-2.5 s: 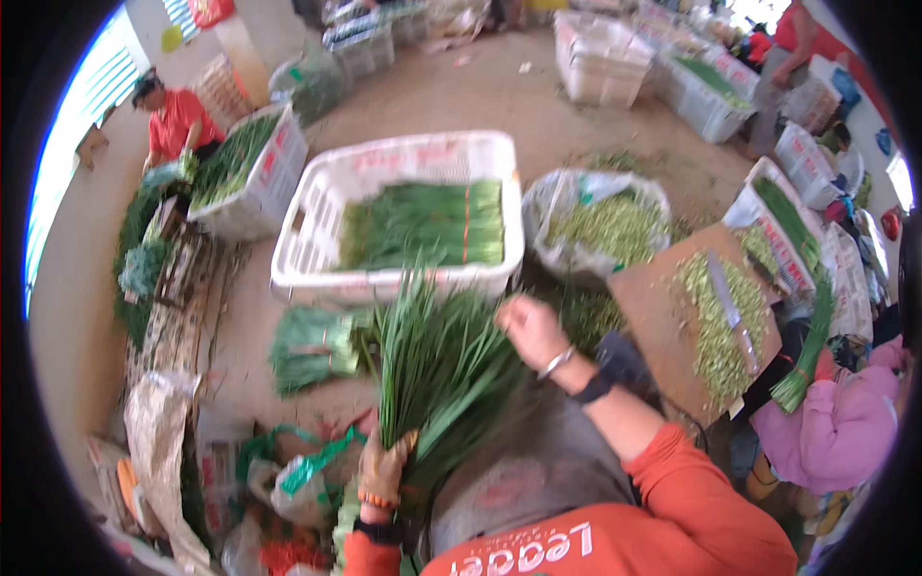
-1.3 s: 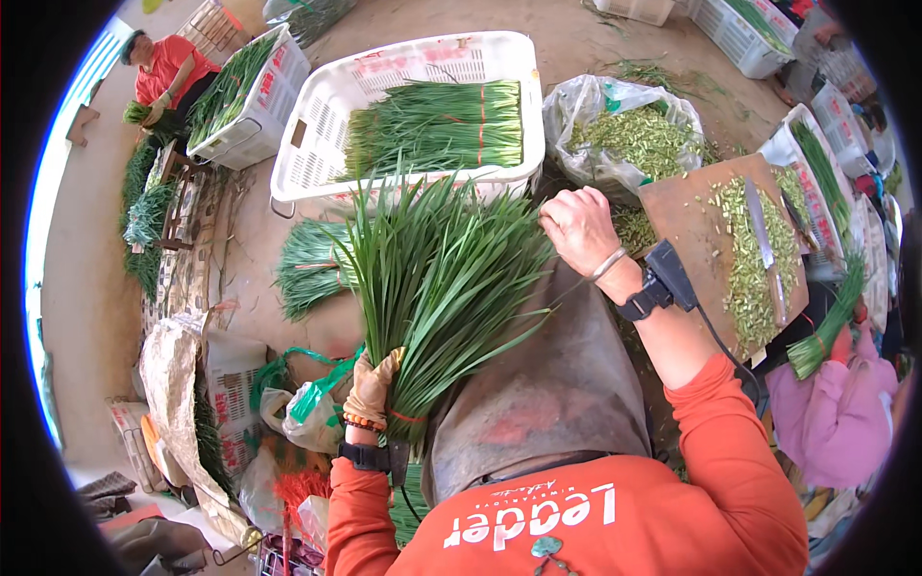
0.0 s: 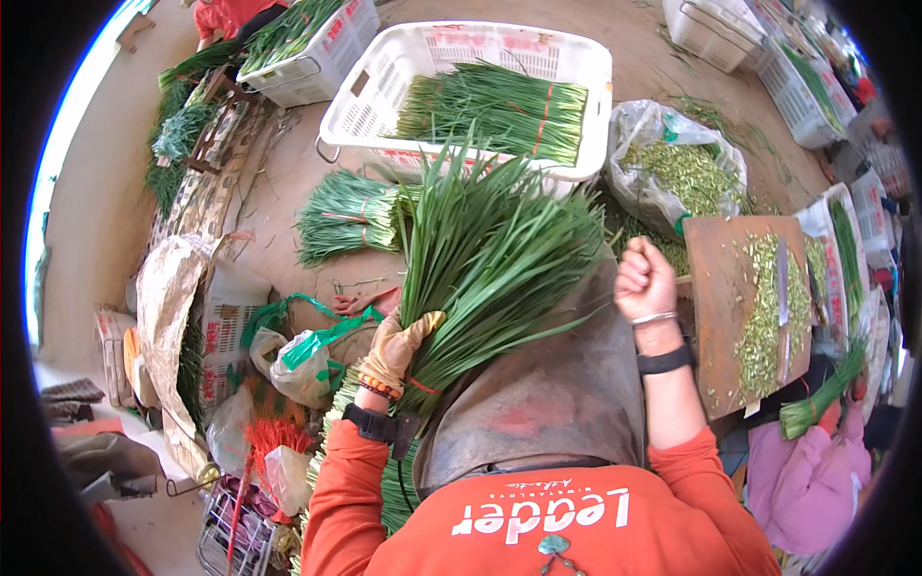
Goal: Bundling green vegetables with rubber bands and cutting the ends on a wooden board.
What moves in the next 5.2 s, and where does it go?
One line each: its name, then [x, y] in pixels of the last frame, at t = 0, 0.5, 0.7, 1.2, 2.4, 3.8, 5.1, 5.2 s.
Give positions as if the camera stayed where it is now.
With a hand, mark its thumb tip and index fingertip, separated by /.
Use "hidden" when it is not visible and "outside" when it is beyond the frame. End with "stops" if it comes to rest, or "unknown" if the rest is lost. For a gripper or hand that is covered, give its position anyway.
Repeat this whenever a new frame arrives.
bundle of green chives with red band: [465, 285] [459, 273] [464, 271] [490, 250] [466, 260] [453, 295] [452, 311] [452, 312]
left hand: [432, 315]/[434, 304] [432, 309]/[433, 294] [420, 315]/[428, 296] [497, 334]/[468, 299] [466, 315]/[466, 291] [404, 324]/[417, 315] [407, 317]/[416, 310] [408, 318]/[419, 313]
right hand: [648, 233]/[639, 239] [502, 320]/[489, 311] [563, 239]/[564, 241] [426, 347]/[422, 333] [447, 318]/[433, 295] [446, 378]/[420, 357] [469, 358]/[462, 324] [485, 357]/[483, 327]

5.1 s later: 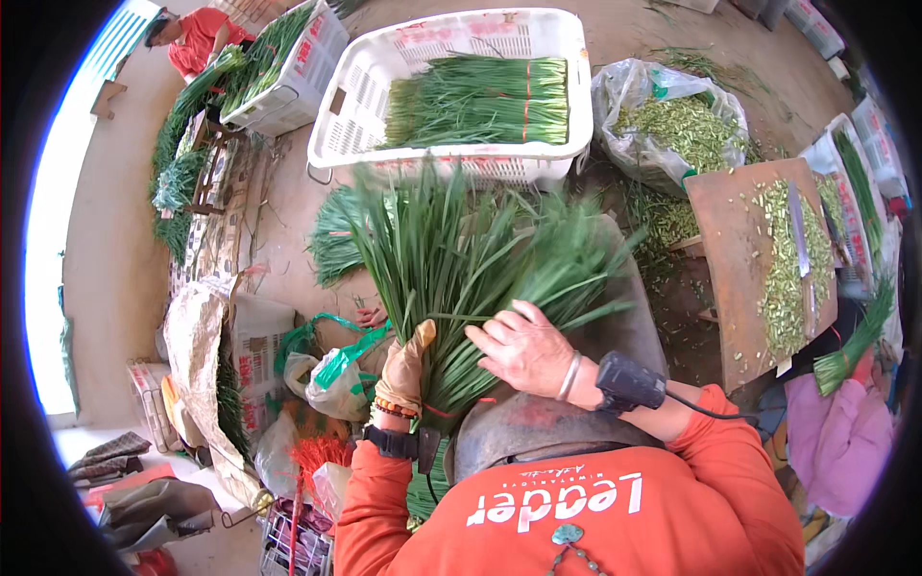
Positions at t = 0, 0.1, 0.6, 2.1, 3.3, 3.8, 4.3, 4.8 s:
bundle of green chives with red band: [461, 314] [461, 315] [458, 313] [465, 315] [518, 318] [490, 306] [442, 302] [444, 311]
left hand: [420, 326]/[429, 317] [421, 326]/[433, 319] [407, 330]/[421, 325] [430, 326]/[438, 315] [503, 425]/[496, 363] [459, 388]/[462, 336] [428, 348]/[435, 337] [419, 339]/[430, 330]
right hand: [483, 359]/[470, 327] [498, 355]/[492, 327] [661, 211]/[656, 198] [503, 305]/[504, 285] [518, 367]/[498, 355] [520, 363]/[501, 344] [533, 366]/[520, 344] [491, 333]/[474, 315]

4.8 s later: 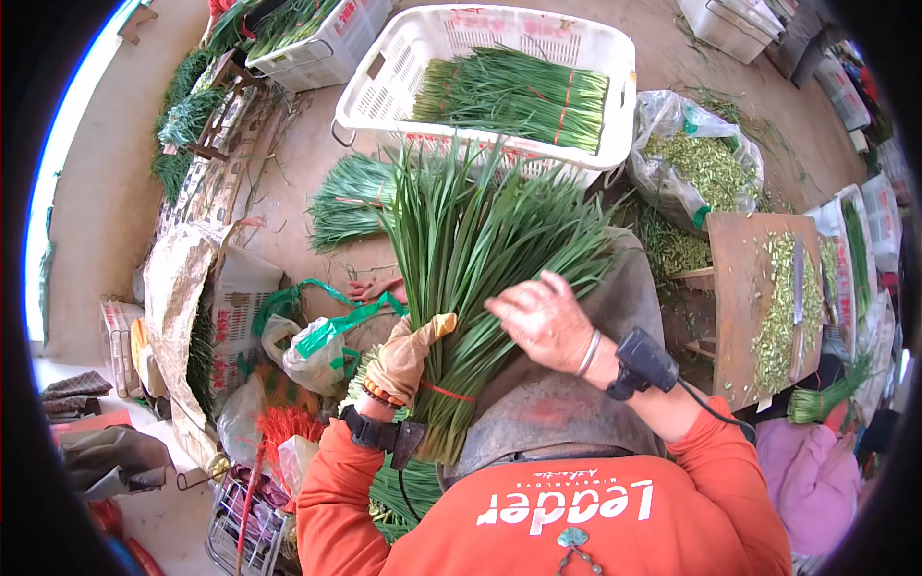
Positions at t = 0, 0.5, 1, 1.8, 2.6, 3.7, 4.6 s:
bundle of green chives with red band: [464, 295] [443, 271] [446, 268] [420, 249] [465, 278] [507, 227] [515, 215]
left hand: [434, 320]/[445, 312] [407, 306]/[429, 290] [426, 311]/[434, 290] [377, 301]/[386, 277] [466, 323]/[486, 274] [515, 294]/[546, 281] [509, 273]/[539, 256]
right hand: [511, 324]/[498, 303] [529, 331]/[505, 314] [466, 313]/[474, 270] [625, 252]/[621, 246] [546, 309]/[501, 320] [474, 188]/[450, 168] [603, 145]/[602, 138]

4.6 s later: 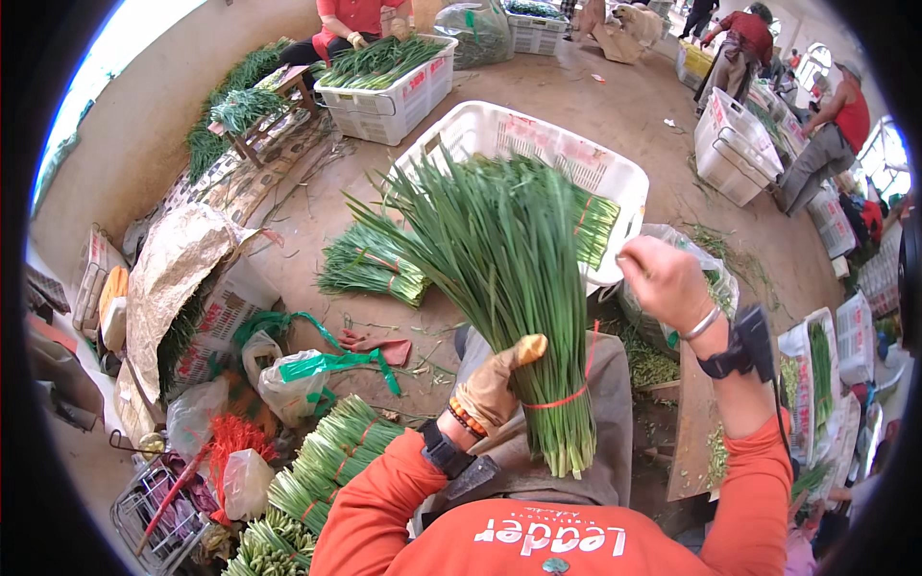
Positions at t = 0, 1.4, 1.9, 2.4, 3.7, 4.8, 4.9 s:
bundle of green chives with red band: [527, 305] [574, 212] [497, 222] [493, 235] [500, 233] [498, 220] [498, 222]
left hand: [529, 340]/[551, 334] [498, 359]/[494, 325] [470, 357]/[468, 334] [463, 350]/[461, 335] [492, 355]/[494, 330] [483, 357]/[485, 336] [480, 360]/[482, 340]
right hand: [620, 258]/[621, 253] [552, 201]/[560, 179] [480, 208]/[475, 183] [473, 226]/[467, 198] [582, 235]/[578, 237] [478, 217]/[488, 194] [476, 221]/[488, 198]

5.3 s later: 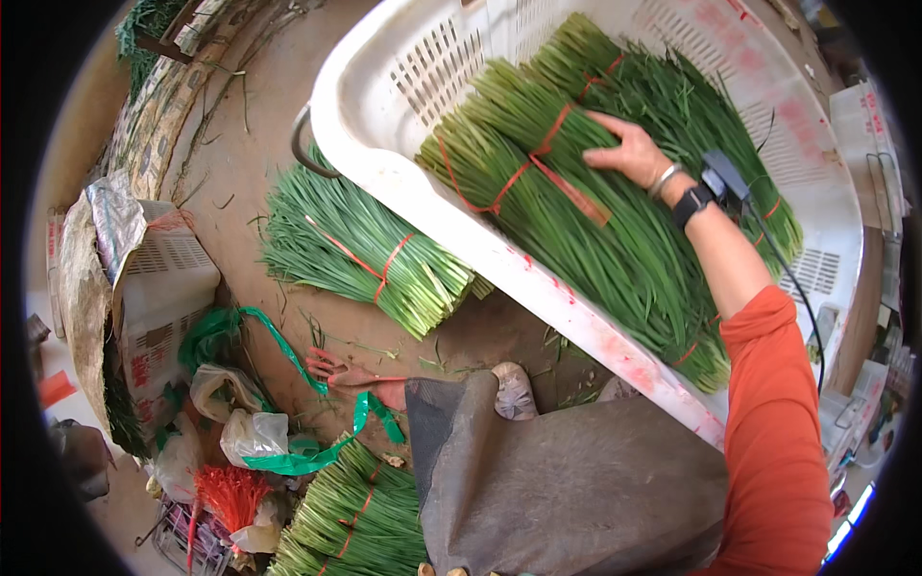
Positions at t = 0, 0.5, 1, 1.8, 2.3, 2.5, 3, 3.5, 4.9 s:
bundle of green chives with red band: [598, 170] [610, 189] [696, 198] stops
bundle of green chives with red band: hidden hidden hidden [356, 570] outside outside outside outside outside
right hand: [585, 158]/[581, 115] [629, 225]/[634, 173] [746, 514]/[743, 492] [738, 542]/[745, 526] outside outside/[683, 566] [712, 564]/[717, 556] outside outside

